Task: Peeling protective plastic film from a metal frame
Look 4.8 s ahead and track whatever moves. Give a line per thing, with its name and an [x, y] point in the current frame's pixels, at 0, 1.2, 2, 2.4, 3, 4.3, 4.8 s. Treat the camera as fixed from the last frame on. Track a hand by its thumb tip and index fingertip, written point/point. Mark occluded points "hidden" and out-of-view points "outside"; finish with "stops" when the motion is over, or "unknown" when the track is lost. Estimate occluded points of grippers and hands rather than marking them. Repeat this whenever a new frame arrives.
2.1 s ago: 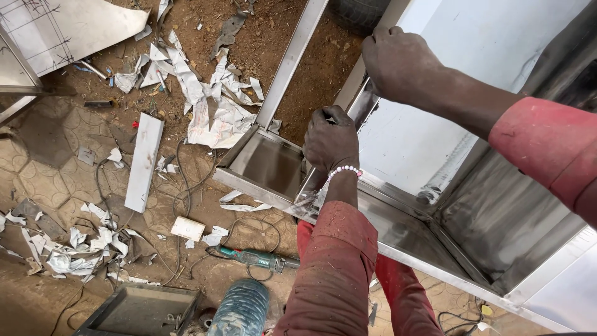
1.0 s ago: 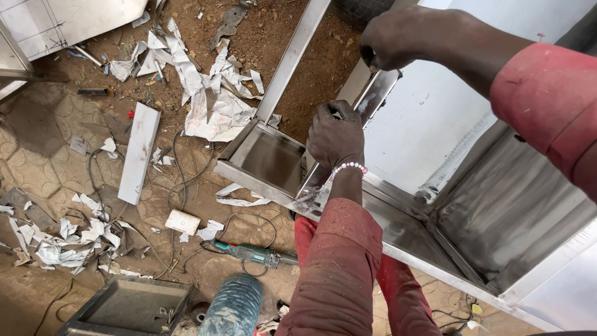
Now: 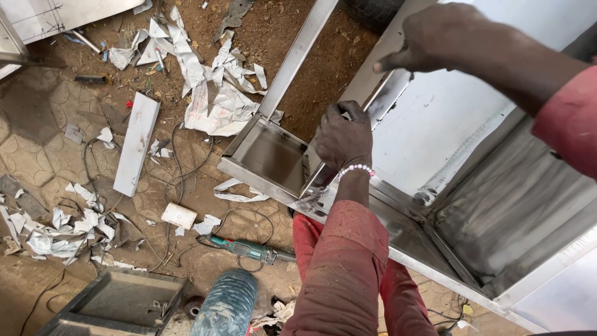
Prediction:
protective plastic film: [399, 71] [427, 64] [420, 33] stops
left hand: [344, 103]/[339, 109] [344, 99]/[336, 105] [348, 102]/[344, 111] [351, 100]/[347, 111] [346, 98]/[346, 109] [406, 46]/[401, 40] [400, 33]/[397, 35]
right hand: [368, 70]/[428, 65] [443, 60]/[437, 76] [385, 130]/[382, 134] [358, 317]/[360, 290] [382, 114]/[376, 124] [418, 97]/[388, 104] [414, 91]/[386, 95]

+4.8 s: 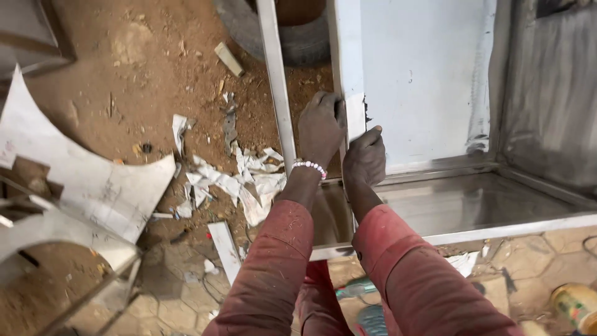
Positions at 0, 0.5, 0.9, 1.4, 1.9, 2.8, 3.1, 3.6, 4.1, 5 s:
protective plastic film: [351, 82] [351, 82] [352, 87] [351, 88] [350, 91] [349, 92] [350, 92] [350, 88] [349, 86] [348, 67]
left hand: [341, 102]/[341, 100] [342, 106]/[342, 98] [342, 105]/[341, 99] [341, 104]/[340, 98] [339, 102]/[336, 97] [343, 108]/[339, 104] [339, 108]/[338, 102] [338, 106]/[336, 83] [339, 83]/[336, 71] [344, 32]/[344, 25]

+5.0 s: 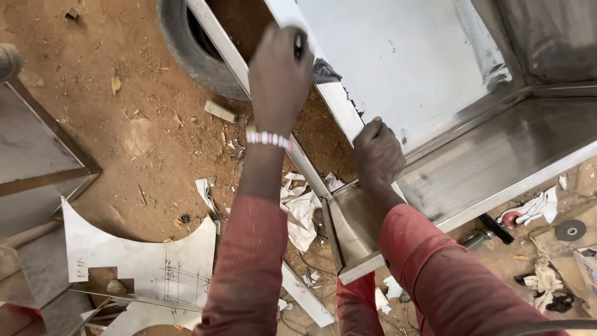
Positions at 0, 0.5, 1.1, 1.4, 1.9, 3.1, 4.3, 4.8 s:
protective plastic film: [325, 72] [326, 70] [332, 65] [325, 49] [316, 50] [286, 23] [322, 41] [326, 40]
left hand: [304, 43]/[301, 36] [326, 78]/[316, 58] [319, 60]/[322, 45] [315, 42]/[310, 33] [292, 18]/[290, 15] [273, 11]/[262, 15] [320, 45]/[315, 39] [314, 46]/[314, 34]
right hand: [376, 120]/[366, 136] [376, 119]/[366, 136] [380, 120]/[367, 143] [380, 117]/[366, 143] [380, 117]/[368, 138] [378, 120]/[374, 134] [381, 117]/[374, 133] [382, 116]/[377, 129]

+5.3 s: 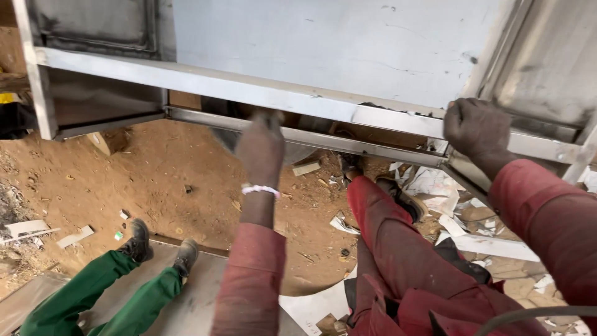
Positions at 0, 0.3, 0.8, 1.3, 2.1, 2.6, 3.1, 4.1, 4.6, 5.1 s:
protective plastic film: [336, 108] [336, 108] [345, 115] [330, 108] [332, 110] [329, 110] [336, 112] [325, 119] [321, 116] [311, 106]
left hand: [280, 113]/[272, 130] [327, 152]/[321, 156] [353, 123]/[344, 132] [347, 121]/[341, 122] [345, 112]/[339, 114] [340, 119]/[329, 117] [348, 116]/[330, 123] [333, 126]/[323, 131] [325, 130]/[316, 132] [312, 95]/[291, 96]

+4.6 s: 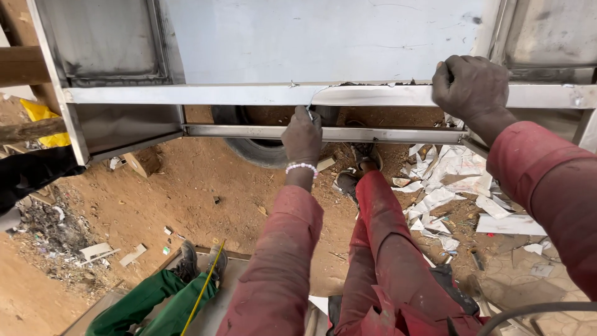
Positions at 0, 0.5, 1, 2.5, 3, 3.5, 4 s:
protective plastic film: [311, 103] [293, 91] [291, 91] [289, 80] [244, 98] [244, 98] [252, 94]
left hand: [316, 115]/[308, 119] [291, 81]/[272, 85] [175, 54]/[187, 61] [285, 83]/[285, 82] [75, 127]/[84, 126] [244, 125]/[244, 125] [258, 100]/[261, 107]
right hand: [441, 66]/[450, 78] [441, 65]/[451, 79] [439, 67]/[451, 84] [435, 70]/[444, 83] [437, 72]/[444, 88] [290, 53]/[303, 70] [297, 42]/[310, 69]

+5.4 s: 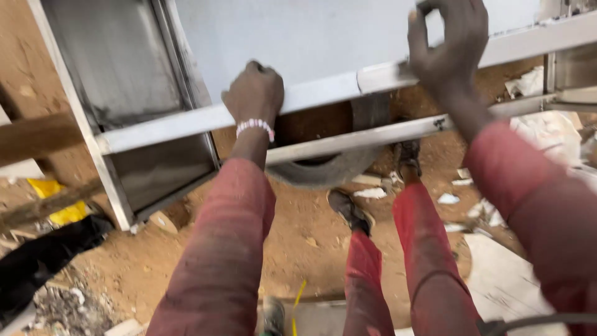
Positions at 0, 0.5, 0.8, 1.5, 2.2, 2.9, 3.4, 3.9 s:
protective plastic film: [345, 85] [363, 77] [361, 80] [362, 81] [361, 88] [358, 84] [359, 84] [349, 84]
left hand: [264, 75]/[268, 79] [266, 65]/[264, 69] [267, 63]/[263, 69] stops
right hand: [417, 12]/[423, 14] [384, 86]/[379, 97] [377, 90]/[372, 96] [380, 90]/[370, 98] [361, 100]/[361, 105] [367, 90]/[354, 99] [376, 89]/[356, 104] [342, 99]/[340, 113]

